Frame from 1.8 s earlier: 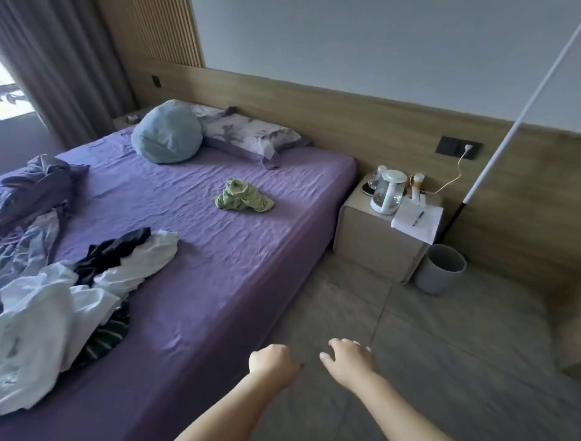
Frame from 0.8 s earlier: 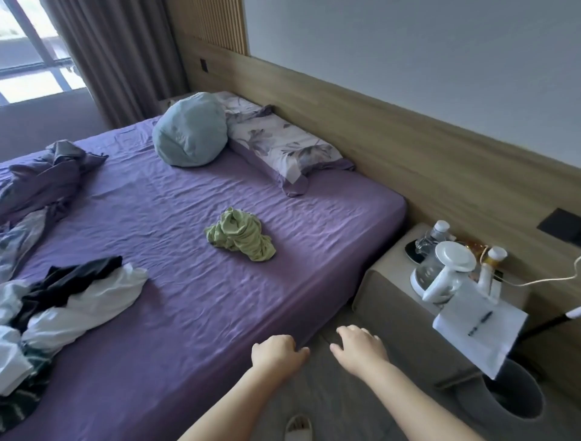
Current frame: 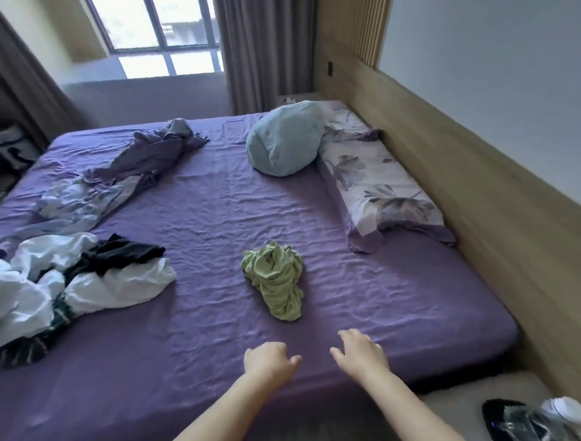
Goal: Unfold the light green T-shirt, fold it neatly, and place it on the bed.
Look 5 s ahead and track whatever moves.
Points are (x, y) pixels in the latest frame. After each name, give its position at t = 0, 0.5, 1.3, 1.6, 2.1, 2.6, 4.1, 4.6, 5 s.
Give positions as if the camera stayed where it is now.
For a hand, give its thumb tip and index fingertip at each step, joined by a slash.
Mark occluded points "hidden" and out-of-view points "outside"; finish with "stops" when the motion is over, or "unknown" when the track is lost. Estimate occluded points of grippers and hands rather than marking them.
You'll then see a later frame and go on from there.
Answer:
light green T-shirt: (275, 276) (275, 276) (272, 268) (275, 277) (265, 229) (267, 183) (212, 176) (201, 156) (198, 148)
left hand: (298, 354)/(284, 362) (282, 297)/(273, 305) (259, 271)/(264, 260) (270, 256)/(269, 249) (261, 168)/(262, 166) (259, 149)/(255, 151) (200, 89)/(177, 89) outside outside
right hand: (331, 343)/(339, 332) (300, 285)/(307, 278) (274, 286)/(269, 273) (266, 251)/(267, 248) (259, 181)/(255, 165) (261, 94)/(265, 95) (186, 69)/(195, 63) (224, 153)/(237, 153) (241, 108)/(267, 117)

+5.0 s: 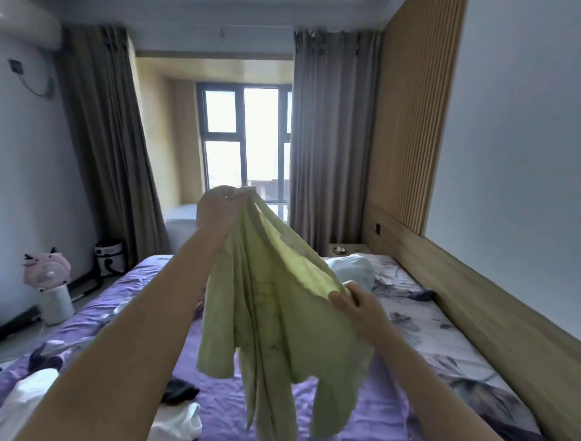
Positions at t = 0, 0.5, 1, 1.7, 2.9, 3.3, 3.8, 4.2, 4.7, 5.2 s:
light green T-shirt: (277, 314) (298, 399) outside outside (293, 435) outside outside outside outside outside
left hand: (246, 191)/(244, 196) (215, 244)/(208, 253) (163, 279)/(167, 280) outside (273, 365)/(265, 376) (269, 386)/(264, 391) (268, 391)/(267, 388) (301, 414)/(307, 401) (338, 415)/(346, 407) (341, 395)/(344, 398)
right hand: (322, 294)/(342, 304) (353, 299)/(384, 316) (323, 309)/(342, 329) outside (313, 378)/(314, 381) (314, 391)/(317, 393) (315, 404)/(321, 391) (342, 430)/(343, 414) (347, 425)/(347, 426) (370, 417)/(376, 414)

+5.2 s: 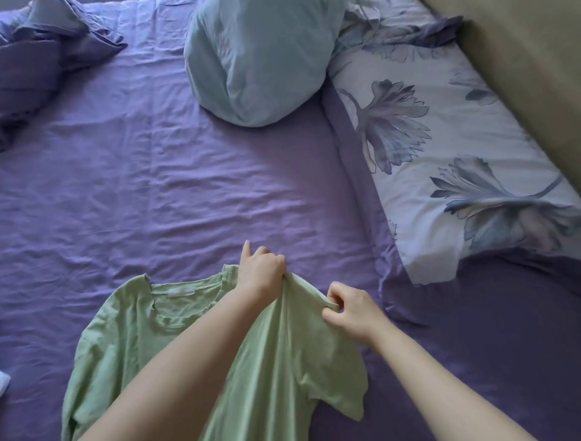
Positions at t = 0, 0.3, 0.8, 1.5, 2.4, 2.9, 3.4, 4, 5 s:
light green T-shirt: (241, 373) (252, 365) (246, 377) (233, 388) (176, 385) (168, 374) (142, 388) (148, 389) (94, 423)
heap of white and black clothes: (4, 382) (4, 382) (4, 382) (4, 382) (4, 382) outside outside outside outside
left hand: (273, 267)/(280, 266) (265, 266)/(274, 262) (316, 277)/(314, 270) (236, 305)/(234, 270) (93, 321)/(91, 326) (26, 377)/(31, 319) (1, 376)/(0, 326) (45, 358)/(63, 332) outside
right hand: (322, 311)/(335, 308) (343, 315)/(357, 312) (351, 300)/(360, 293) (269, 334)/(269, 320) (103, 305)/(90, 296) (115, 305)/(111, 306) (40, 360)/(58, 347) (70, 356)/(77, 352) outside/(29, 323)

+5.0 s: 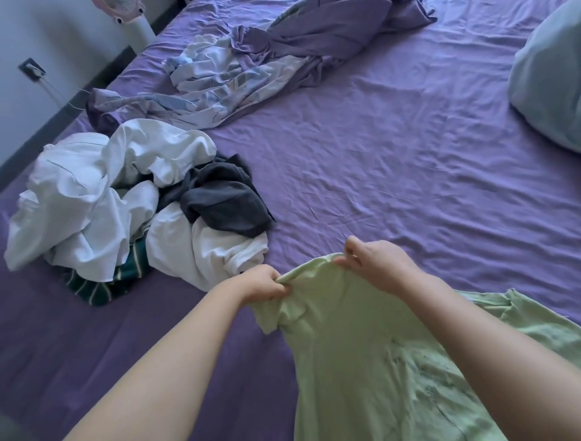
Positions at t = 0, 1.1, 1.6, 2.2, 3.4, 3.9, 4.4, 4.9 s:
light green T-shirt: (413, 377) (419, 359) (438, 377) (437, 355) (416, 339) (391, 323) (378, 338) (412, 363)
left hand: (289, 290)/(279, 295) (385, 267)/(376, 248) (411, 274)/(409, 264) (398, 228)/(409, 228) (358, 284)/(347, 271) (286, 323)/(268, 287) (261, 288)/(253, 274) (341, 280)/(327, 248)
right hand: (333, 259)/(352, 251) (425, 267)/(414, 263) (479, 291)/(485, 286) (516, 263)/(517, 261) (382, 256)/(388, 246) (279, 264)/(268, 251) (279, 259)/(272, 241) (383, 291)/(386, 273)

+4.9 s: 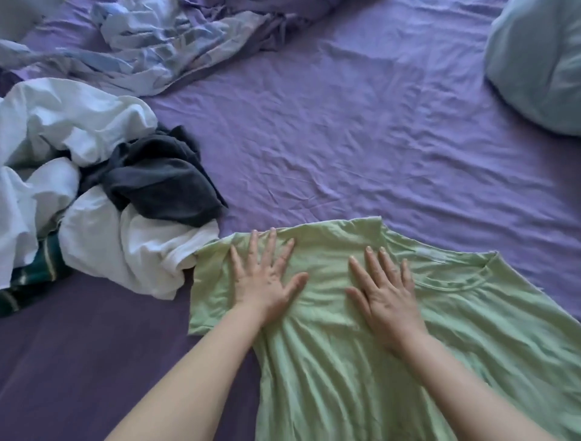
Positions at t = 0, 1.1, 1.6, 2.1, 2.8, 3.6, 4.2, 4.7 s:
light green T-shirt: (381, 364) (396, 383) (408, 418) outside outside outside outside outside
left hand: (304, 273)/(289, 237) outside outside (284, 405)/(279, 369) outside outside outside outside
right hand: (351, 283)/(355, 263) outside outside outside outside outside outside outside

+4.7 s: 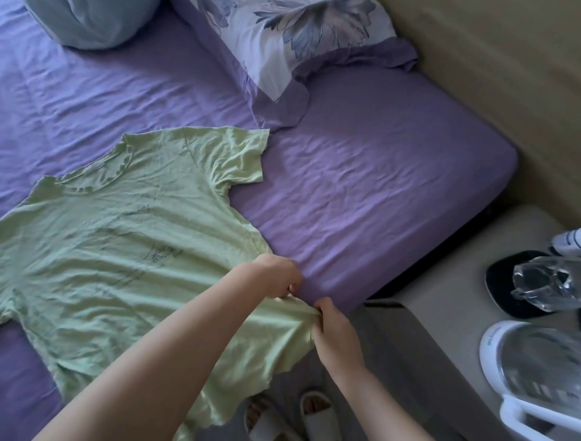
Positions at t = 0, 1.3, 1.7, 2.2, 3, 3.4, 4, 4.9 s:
light green T-shirt: (145, 273) (162, 288) (153, 290) (132, 305) (133, 308) (136, 303) (132, 310) (144, 295)
left hand: (286, 287)/(294, 289) (124, 406)/(127, 369) (58, 409)/(73, 379) (43, 421)/(59, 391) (60, 391)/(57, 391) outside outside (144, 414)/(152, 392)
right hand: (315, 314)/(312, 311) outside/(192, 421) outside (108, 432)/(113, 424) outside outside/(101, 434) outside (200, 398)/(182, 374)

